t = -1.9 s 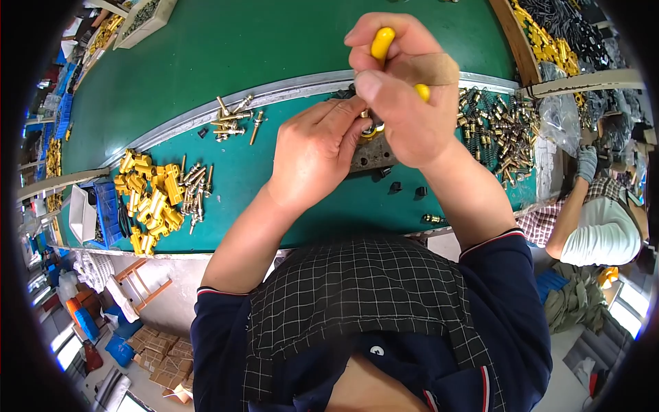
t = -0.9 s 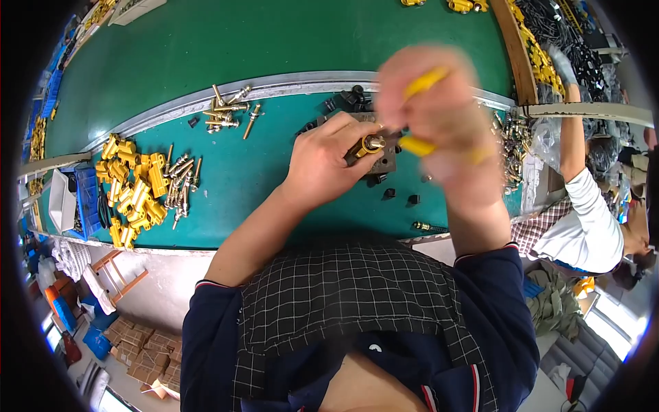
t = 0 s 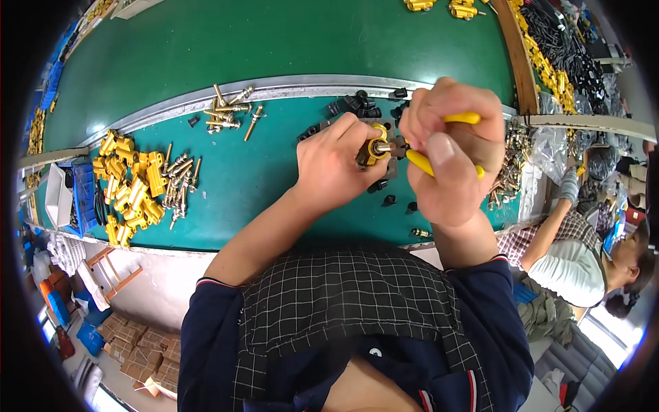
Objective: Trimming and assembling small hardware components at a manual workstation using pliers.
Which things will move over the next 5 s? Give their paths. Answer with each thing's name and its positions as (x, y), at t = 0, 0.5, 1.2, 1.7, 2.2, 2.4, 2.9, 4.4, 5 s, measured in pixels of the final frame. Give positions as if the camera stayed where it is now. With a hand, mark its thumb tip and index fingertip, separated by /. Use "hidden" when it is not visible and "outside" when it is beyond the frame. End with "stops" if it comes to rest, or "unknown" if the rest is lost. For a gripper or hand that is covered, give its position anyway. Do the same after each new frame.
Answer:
yellow-handled pliers: (427, 144) (441, 155) (456, 151) (453, 151) (433, 147) (464, 164) (444, 163) (421, 229) (417, 92)
yellow metal housing: (375, 147) (381, 166) (384, 154) (380, 153) (379, 152) (378, 152) (376, 152) (379, 155) (387, 147)
left hand: (377, 157)/(372, 139) (374, 175)/(394, 149) (379, 166)/(386, 142) (380, 160)/(378, 143) (380, 159)/(380, 142) (378, 159)/(380, 141) (375, 162)/(379, 139) (380, 162)/(380, 137) (363, 145)/(355, 110)
right hand: (439, 137)/(441, 102) (474, 165)/(466, 119) (491, 157)/(479, 103) (470, 133)/(472, 84) (437, 135)/(437, 92) (457, 148)/(460, 101) (408, 172)/(410, 127) (392, 250)/(383, 231) (404, 99)/(406, 86)

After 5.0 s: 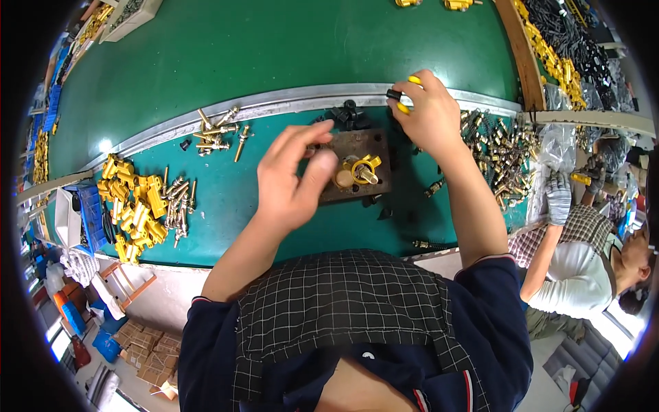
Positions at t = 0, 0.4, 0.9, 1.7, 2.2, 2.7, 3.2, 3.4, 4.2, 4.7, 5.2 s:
yellow-handled pliers: (409, 97) (428, 193) (477, 225) (413, 148) (465, 189) (451, 177) (426, 170) (415, 168) (431, 63) (462, 124) (471, 206)
yellow metal housing: (364, 170) (364, 170) (364, 170) (364, 170) (368, 167) (371, 165) (369, 174) (368, 172) (298, 42) outside outside
small black cap: (393, 95) (402, 121) (425, 205) (362, 172) (356, 166) (361, 167) (359, 176) (360, 174) hidden hidden hidden
left hand: (348, 163)/(336, 127) (385, 178)/(392, 150) (407, 224)/(418, 191) (375, 173)/(374, 158) (381, 171)/(373, 152) (375, 181)/(379, 145) (373, 195)/(379, 155) (373, 191)/(378, 153) (291, 18)/(303, 29) (131, 142)/(120, 147) (156, 148)/(152, 112)
right hand: (396, 105)/(397, 91) (386, 174)/(391, 163) (420, 199)/(445, 200) (403, 160)/(408, 148) (444, 209)/(499, 107) (506, 228)/(511, 68) (495, 204)/(473, 58) (422, 202)/(419, 52) (414, 69)/(413, 42) (439, 116)/(452, 73) (442, 199)/(460, 161)

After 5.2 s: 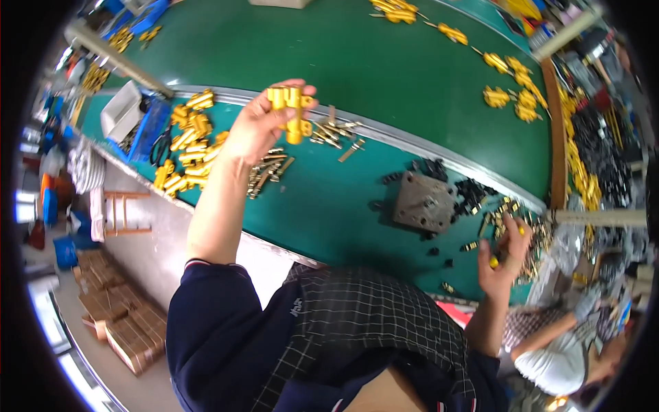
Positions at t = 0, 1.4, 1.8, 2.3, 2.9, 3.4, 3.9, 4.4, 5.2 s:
yellow-handled pliers: (505, 249) (505, 211) (472, 206) (467, 207) (494, 241) (476, 213) (484, 199) (481, 200) (503, 193)
yellow metal housing: (291, 111) (437, 203) (441, 200) (440, 201) (461, 202) (460, 201) (457, 199) stops
brass plunger with spring: hidden (482, 204) (455, 202) hidden hidden hidden hidden hidden hidden
metal piston rod: (351, 150) (351, 150) (351, 150) (358, 148) (457, 193) (453, 194) (445, 196) (442, 197) (451, 192)
left hand: (295, 107)/(301, 79) (437, 223)/(443, 196) (381, 173)/(378, 164) (352, 153)/(349, 147) (452, 198)/(458, 191) (448, 203)/(454, 192) (437, 205)/(449, 189) (444, 212)/(452, 196) (442, 201)/(449, 185)
right hand: (484, 243)/(506, 214) (474, 214)/(482, 199) (451, 213)/(454, 193) (448, 202)/(455, 171) (495, 233)/(520, 204) (459, 210)/(471, 185) (459, 200)/(463, 190) (458, 202)/(459, 193) (488, 191)/(498, 159)

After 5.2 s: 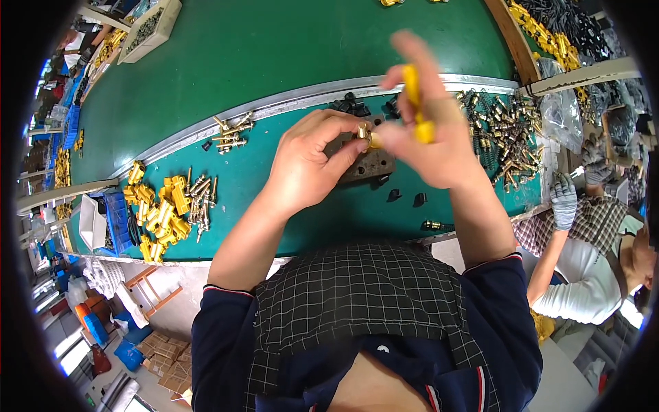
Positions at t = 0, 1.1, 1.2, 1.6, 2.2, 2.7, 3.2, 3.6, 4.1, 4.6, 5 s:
yellow-handled pliers: (415, 105) (439, 119) (438, 117) (433, 116) (417, 106) (401, 102) (385, 101) (375, 100) (425, 100) (383, 113) (375, 116)
left hand: (359, 146)/(356, 125) (360, 146)/(361, 130) (360, 146)/(361, 130) (358, 147)/(358, 131) (369, 136)/(370, 120) (367, 133)/(364, 117) unknown
right hand: (388, 115)/(386, 66) (465, 106)/(469, 46) (464, 106)/(467, 44) (453, 95)/(461, 38) (373, 108)/(409, 36) (370, 110)/(366, 51) (347, 98)/(348, 54) (343, 108)/(339, 62) (414, 85)/outside (365, 104)/(368, 64) (370, 111)/(376, 66)

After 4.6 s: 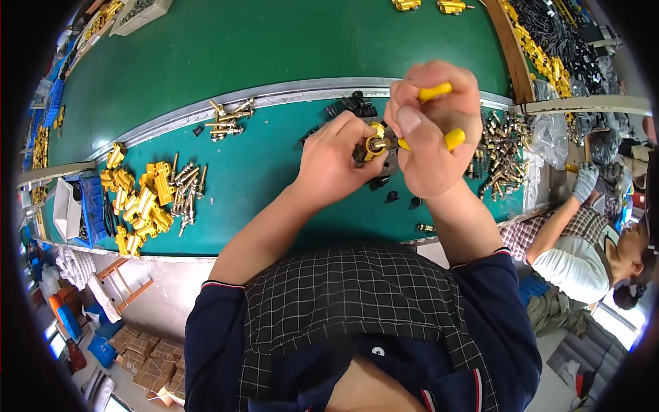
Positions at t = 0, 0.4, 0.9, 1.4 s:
yellow-handled pliers: (420, 124) (418, 127) (444, 141) (425, 134)
left hand: (379, 154)/(369, 138) (379, 152)/(364, 139) (380, 164)/(371, 141) (384, 161)/(358, 151)
right hand: (400, 111)/(416, 74) (409, 120)/(431, 80) (466, 122)/(485, 77) (464, 112)/(498, 74)

